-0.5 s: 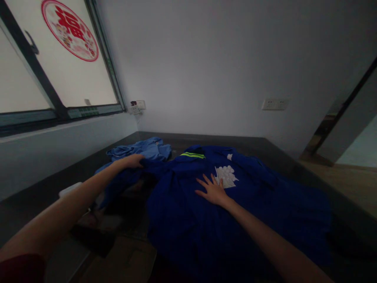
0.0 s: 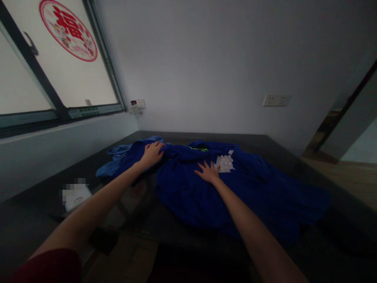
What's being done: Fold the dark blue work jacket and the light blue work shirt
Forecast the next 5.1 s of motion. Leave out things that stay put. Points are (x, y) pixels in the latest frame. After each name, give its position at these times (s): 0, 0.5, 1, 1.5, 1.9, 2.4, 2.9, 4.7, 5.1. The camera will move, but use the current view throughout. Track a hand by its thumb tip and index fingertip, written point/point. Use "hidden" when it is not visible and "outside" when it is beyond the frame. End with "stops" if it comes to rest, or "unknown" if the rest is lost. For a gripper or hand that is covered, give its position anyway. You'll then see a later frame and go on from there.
dark blue work jacket with reflective stripes: (221, 189) (222, 189) (223, 188) (222, 189) (220, 189) (221, 188) (217, 191) (215, 203) (213, 203)
left hand: (161, 151)/(164, 147) (175, 186)/(182, 177) (167, 178)/(171, 171) (169, 175)/(171, 171) (165, 174)/(166, 170) (141, 176)/(149, 164) (129, 196)/(134, 184) (115, 232)/(118, 223) (136, 216)/(130, 212)
right hand: (194, 170)/(198, 163) (198, 172)/(198, 166) (191, 205)/(196, 204) (200, 181)/(205, 185) (208, 165)/(213, 169) (212, 178)/(211, 178) (229, 221)/(213, 216) (238, 250)/(234, 254) (207, 176)/(208, 167)

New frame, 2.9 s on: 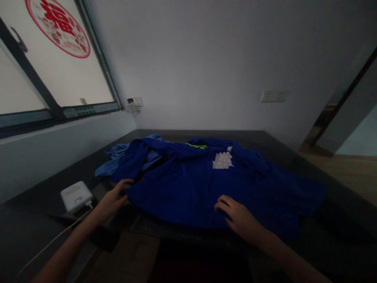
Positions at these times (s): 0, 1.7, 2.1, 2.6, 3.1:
dark blue work jacket with reflective stripes: (217, 187) (215, 199) stops
left hand: (130, 195)/(134, 182) (118, 230)/(120, 221) (137, 214)/(132, 210) (122, 215)/(126, 211) (165, 235)/(168, 232)
right hand: (229, 216)/(214, 211) (239, 242)/(234, 246) (206, 173)/(207, 164) (214, 170)/(209, 164) (209, 166)/(208, 163)

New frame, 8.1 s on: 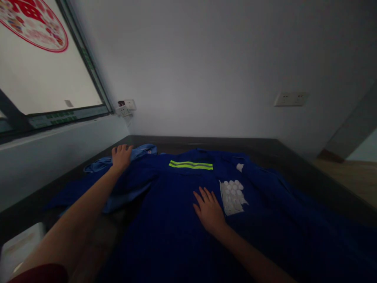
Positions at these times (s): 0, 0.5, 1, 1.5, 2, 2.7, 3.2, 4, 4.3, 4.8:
dark blue work jacket with reflective stripes: (215, 216) (217, 218) (214, 216) (213, 216) (210, 216) (213, 216) (207, 213) (202, 230) (201, 231) (206, 218)
left hand: (131, 155)/(136, 148) (213, 180)/(214, 174) (210, 176)/(213, 170) (208, 175)/(212, 171) (212, 180)/(214, 173) (234, 165)/(235, 165) (257, 170)/(250, 170) (209, 169)/(207, 161) (211, 168)/(211, 161) (223, 178)/(223, 171)
right hand: (194, 203)/(194, 192) (220, 233)/(215, 214) (301, 219)/(303, 207) (334, 231)/(324, 229) (328, 225)/(332, 235) outside unknown

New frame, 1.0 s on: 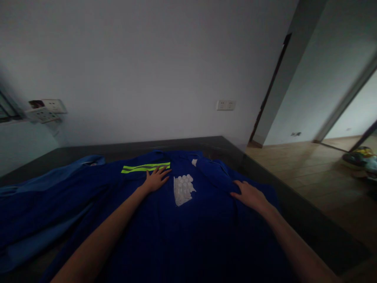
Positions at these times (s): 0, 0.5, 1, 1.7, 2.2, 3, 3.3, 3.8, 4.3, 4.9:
dark blue work jacket with reflective stripes: (174, 214) (172, 214) (170, 215) (168, 214) (168, 214) (160, 231) (158, 233) (165, 219) (163, 206) (164, 204)
left hand: (169, 177)/(172, 170) (166, 176)/(170, 171) (170, 180)/(173, 173) (187, 162)/(189, 161) (207, 162)/(202, 164) (167, 170)/(165, 163) (169, 169)/(169, 161) (180, 175)/(181, 169) unknown
right hand: (233, 192)/(235, 182) (249, 193)/(246, 193) (246, 190)/(249, 196) (222, 251)/(212, 249) unknown

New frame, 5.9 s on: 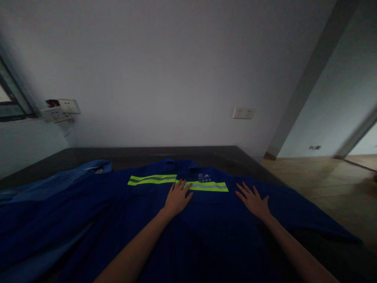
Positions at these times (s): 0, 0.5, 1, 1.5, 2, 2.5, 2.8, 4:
dark blue work jacket with reflective stripes: (177, 225) (179, 219) (180, 214) (180, 232) outside outside outside outside
left hand: (192, 193)/(193, 184) (192, 192)/(193, 183) (192, 190)/(193, 181) (186, 190)/(190, 185) outside unknown
right hand: (237, 192)/(237, 183) (237, 190)/(237, 182) (235, 191)/(235, 185) (228, 192)/(228, 185) (282, 245)/(270, 229) outside outside outside

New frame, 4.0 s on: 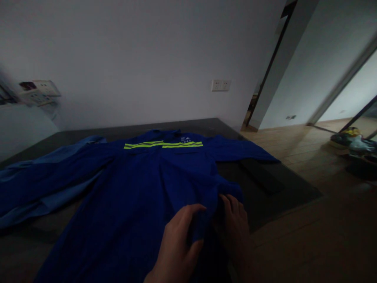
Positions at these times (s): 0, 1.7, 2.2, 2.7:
dark blue work jacket with reflective stripes: (159, 193) hidden hidden (163, 199)

